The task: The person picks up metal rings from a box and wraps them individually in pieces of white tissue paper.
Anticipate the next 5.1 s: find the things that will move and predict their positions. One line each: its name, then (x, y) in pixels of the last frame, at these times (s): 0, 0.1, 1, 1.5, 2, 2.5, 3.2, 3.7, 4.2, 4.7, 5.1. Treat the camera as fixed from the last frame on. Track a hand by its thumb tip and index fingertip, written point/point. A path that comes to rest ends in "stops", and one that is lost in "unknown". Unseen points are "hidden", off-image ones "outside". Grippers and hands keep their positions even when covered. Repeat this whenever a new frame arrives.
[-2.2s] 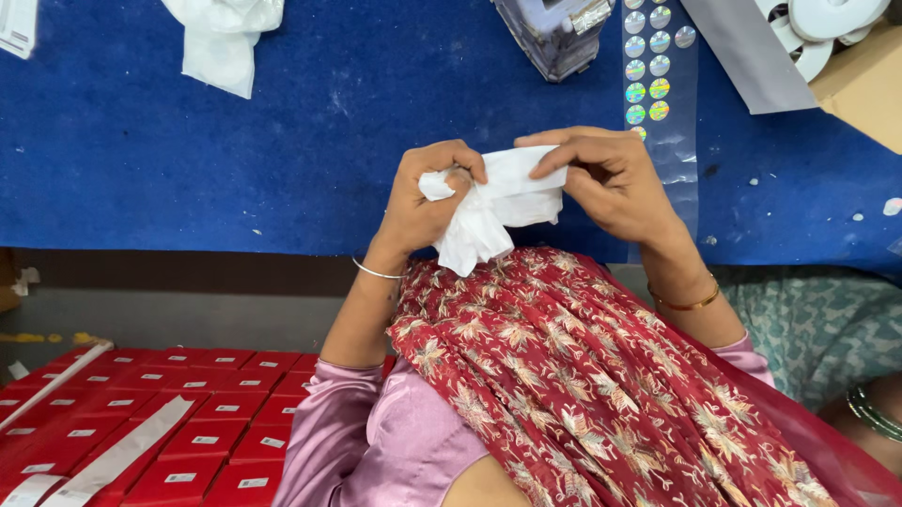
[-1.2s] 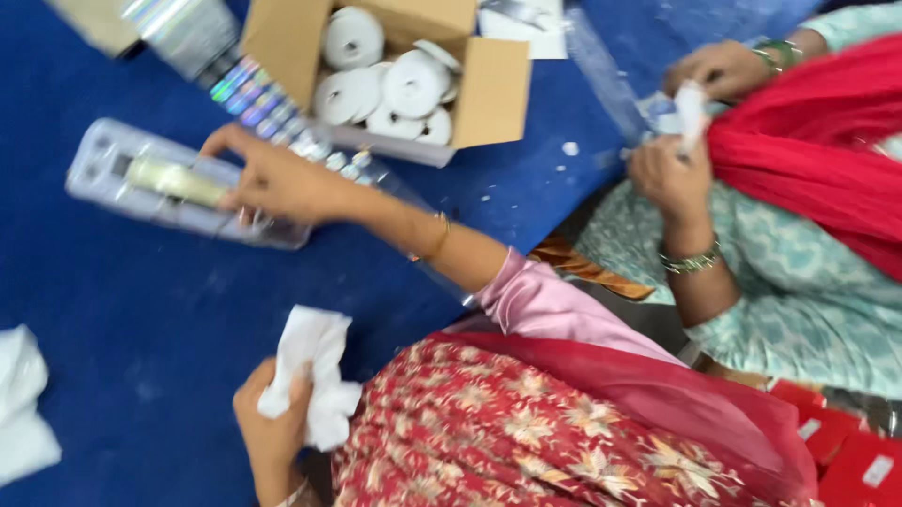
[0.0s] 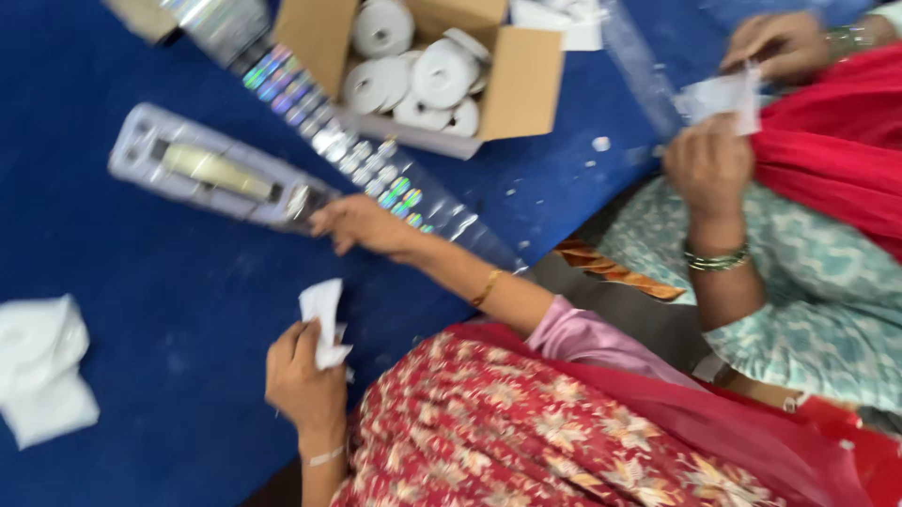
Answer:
bunch of white tissue sleeves: (331, 352) (326, 349) (316, 349) (309, 349) (301, 362) (289, 384) (263, 391) (312, 372) (259, 372) (224, 389) (289, 385)
white tissue sleeve: (321, 306) (318, 303) (291, 305) (290, 303) (265, 302) (247, 314) (249, 378) (303, 341) (282, 349) (301, 303) (285, 328)
left hand: (333, 334)/(317, 318) (327, 339)/(312, 318) (308, 331)/(293, 317) (306, 334)/(288, 299) (273, 331)/(257, 302) (261, 344)/(259, 326) (210, 362)/(214, 351) (305, 351)/(285, 316) (254, 353)/(229, 338) (215, 378)/(188, 359) (277, 361)/(285, 321)
right hand: (322, 226)/(313, 227) (333, 216)/(328, 221) (302, 279)/(314, 288) (307, 306)/(326, 310) (260, 309)/(281, 307) (254, 338)/(241, 306) (258, 386)/(228, 376) (311, 343)/(294, 323) (303, 383)/(272, 337) (304, 307)/(296, 289) (295, 331)/(288, 322)

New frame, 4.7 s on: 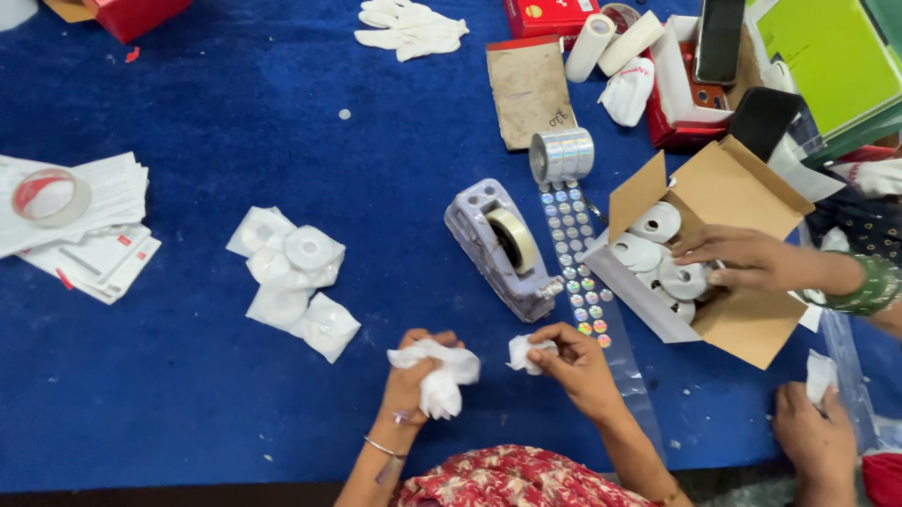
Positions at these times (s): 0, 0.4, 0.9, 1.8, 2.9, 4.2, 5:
bunch of white tissue sleeves: (437, 375) (482, 405) (482, 407) (503, 398) (493, 370) (499, 372) (504, 383)
white tissue sleeve: (530, 352) (511, 361) (517, 360) (537, 345) (515, 312) (523, 308) (521, 318)
metal ring: hidden hidden hidden hidden (661, 211) (546, 319) (523, 319)
left hand: (439, 363)/(433, 339) (490, 380)/(507, 358) (496, 371)/(495, 359) (515, 363)/(507, 377) (483, 323)/(490, 345) (495, 328)/(499, 347) (513, 346)/(508, 360)
right hand: (533, 356)/(531, 342) (520, 367)/(516, 358) (537, 349)/(528, 341) (548, 369)/(551, 311) (657, 214)/(669, 198) (562, 306)/(576, 304) (545, 316)/(553, 309)

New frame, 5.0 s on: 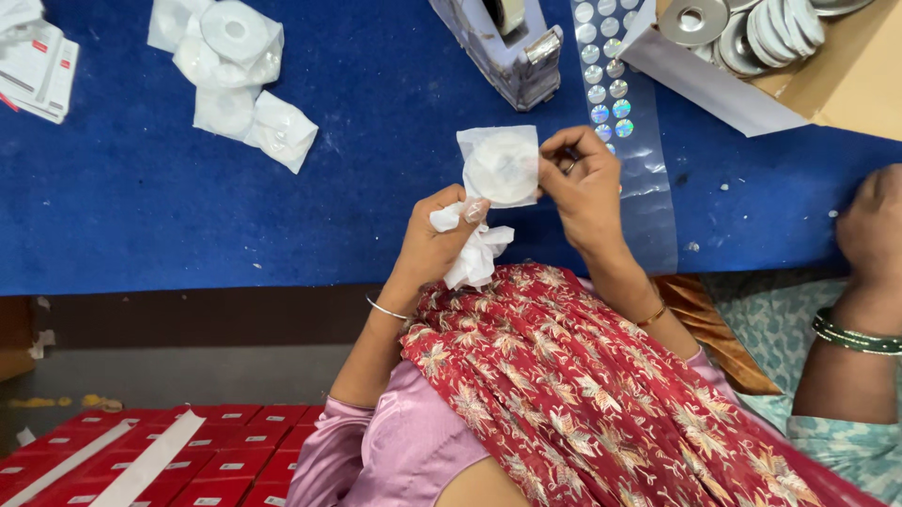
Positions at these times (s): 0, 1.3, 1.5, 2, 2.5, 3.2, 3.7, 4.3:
bunch of white tissue sleeves: (472, 251) (450, 253) (446, 256) (449, 262) (453, 252) (432, 247) (480, 262) (492, 259)
white tissue sleeve: (499, 165) (494, 219) (504, 199) (498, 223) (499, 211) (466, 192) (485, 199) (486, 199)
left hand: (484, 206)/(480, 221) (475, 226)/(468, 221) (477, 244)/(466, 208) (474, 230)/(467, 234) (475, 225)/(473, 216) (446, 217)/(441, 207) (487, 242)/(489, 230) (496, 240)/(496, 233)
right hand: (534, 159)/(545, 147) (519, 212)/(510, 198) (540, 211)/(536, 201) (532, 193)/(538, 160) (534, 17)/outside (560, 101)/(549, 119) (553, 97)/(544, 113) (586, 84)/(581, 106)

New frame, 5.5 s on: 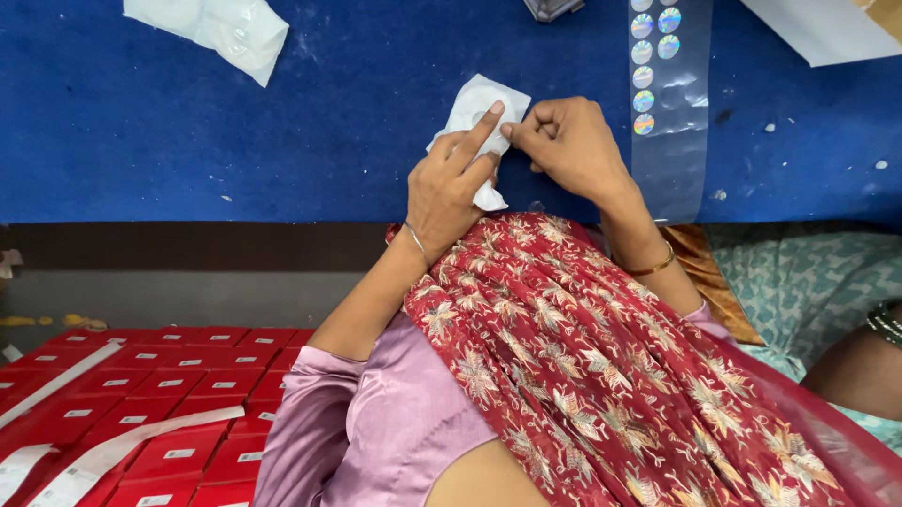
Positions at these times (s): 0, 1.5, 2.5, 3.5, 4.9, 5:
bunch of white tissue sleeves: (488, 196) (496, 193) (471, 174) (437, 189) (551, 315) (553, 302)
white tissue sleeve: (486, 115) (489, 124) (505, 117) (491, 129) (528, 338) (527, 331)
left hand: (491, 174)/(490, 160) (484, 194)/(496, 123) (483, 137)/(469, 142) (441, 139)/(434, 144) (521, 288)/(519, 264) (525, 282)/(523, 254)
right hand: (507, 127)/(525, 148) (524, 140)/(536, 150) (512, 135)/(512, 139) (486, 145)/(496, 100) (568, 230)/(575, 229) (578, 222)/(580, 217)

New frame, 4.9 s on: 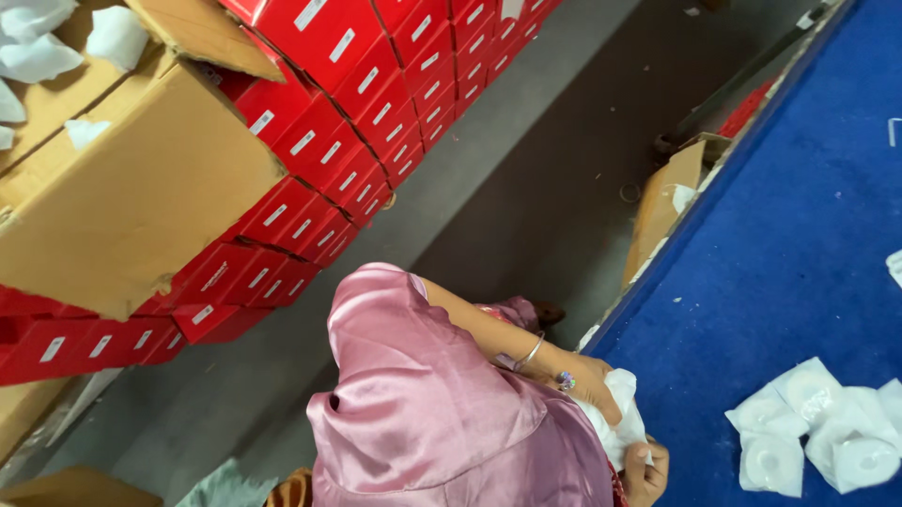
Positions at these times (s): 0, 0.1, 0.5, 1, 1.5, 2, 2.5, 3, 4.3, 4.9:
bunch of white tissue sleeves: (609, 427) (621, 432) (671, 382) (723, 401) (754, 397) (801, 438) (790, 424) (808, 388) (834, 419) (862, 428)
white tissue sleeve: (629, 422) (639, 425) (723, 462) outside stops
white tissue sleeve: hidden hidden hidden outside outside outside (838, 474) (847, 436) (859, 482) outside
left hand: (654, 413)/(660, 406) (660, 418)/(670, 413) (663, 405)/(684, 408) (681, 405)/(707, 446) (717, 409)/(731, 417) (829, 479)/(808, 467) (828, 469)/(815, 465) (861, 421)/(853, 420) (875, 461)/(864, 455) (900, 470)/outside
right hand: (643, 434)/(636, 437) (661, 452)/(659, 451) (792, 505)/(796, 498) outside outside outside (831, 483)/(901, 505) outside outside outside

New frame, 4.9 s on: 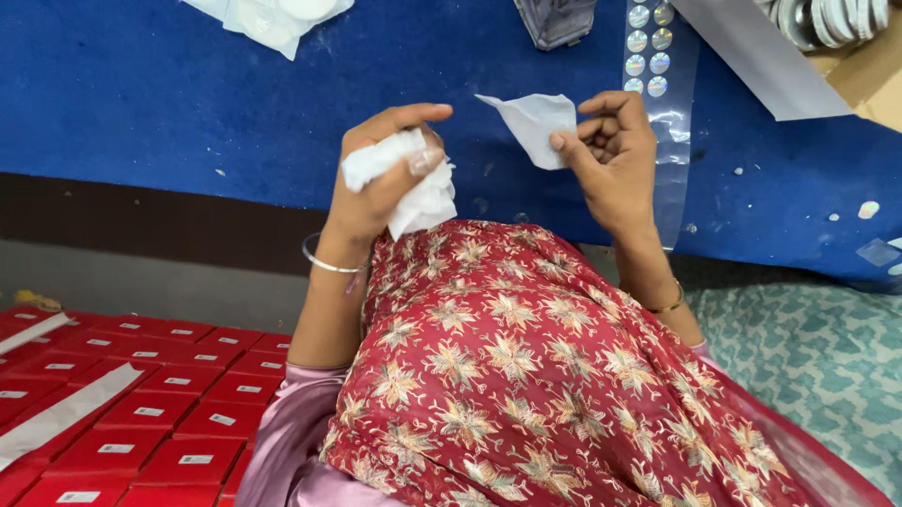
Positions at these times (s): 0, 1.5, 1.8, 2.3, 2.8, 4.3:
bunch of white tissue sleeves: (406, 183) (398, 156) (509, 172) (507, 172) (506, 168) (421, 159)
white tissue sleeve: (537, 125) (442, 92) (532, 133) (533, 131) (535, 117) (482, 126)
metal ring: hidden hidden hidden hidden (691, 123) (507, 133)
left hand: (436, 155)/(447, 120) (422, 135)/(411, 129) (508, 176)/(508, 154) (525, 163)/(518, 158) (522, 157)/(519, 151) (459, 160)/(461, 98)
right hand: (558, 135)/(586, 109) (793, 90)/(800, 87) (862, 179)/(871, 174) (869, 248)/(882, 239) (763, 186)/(779, 179) (504, 147)/(516, 134)

